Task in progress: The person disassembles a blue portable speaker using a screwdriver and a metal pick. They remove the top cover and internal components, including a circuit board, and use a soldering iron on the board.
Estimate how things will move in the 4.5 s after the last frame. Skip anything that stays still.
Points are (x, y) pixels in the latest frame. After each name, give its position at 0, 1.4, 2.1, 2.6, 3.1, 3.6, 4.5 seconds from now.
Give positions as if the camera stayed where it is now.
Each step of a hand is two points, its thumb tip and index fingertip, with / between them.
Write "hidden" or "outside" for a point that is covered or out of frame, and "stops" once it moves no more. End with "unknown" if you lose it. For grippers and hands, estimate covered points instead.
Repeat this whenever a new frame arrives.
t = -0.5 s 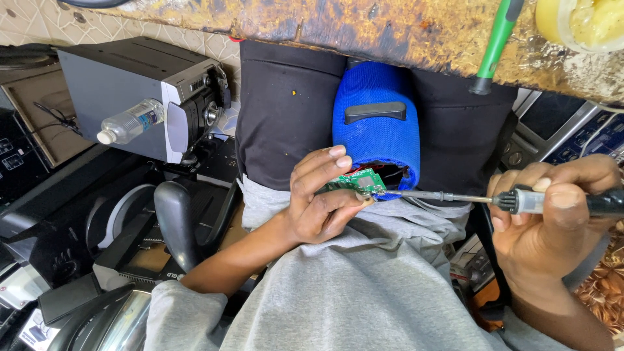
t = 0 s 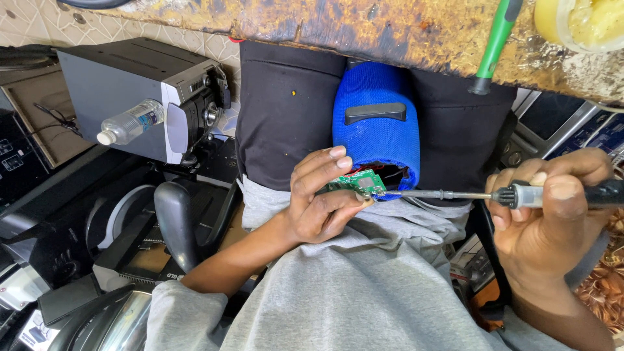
soldering iron with black and grey handle: (508, 197) (539, 206) outside outside (611, 247) (606, 255) (607, 253)
green circuit board: (358, 182) (360, 184) (369, 206) stops
pointed metal pick: hidden hidden hidden hidden (384, 259) (382, 235) (378, 245)
left hand: (364, 201)/(357, 193) (365, 206)/(358, 197) (540, 26)/outside (435, 55)/(413, 56) (360, 273)/(362, 260) (382, 255)/(378, 247) (380, 251)/(374, 248)
right hand: (547, 176)/(545, 185) (598, 194)/(580, 197) outside outside outside outside outside

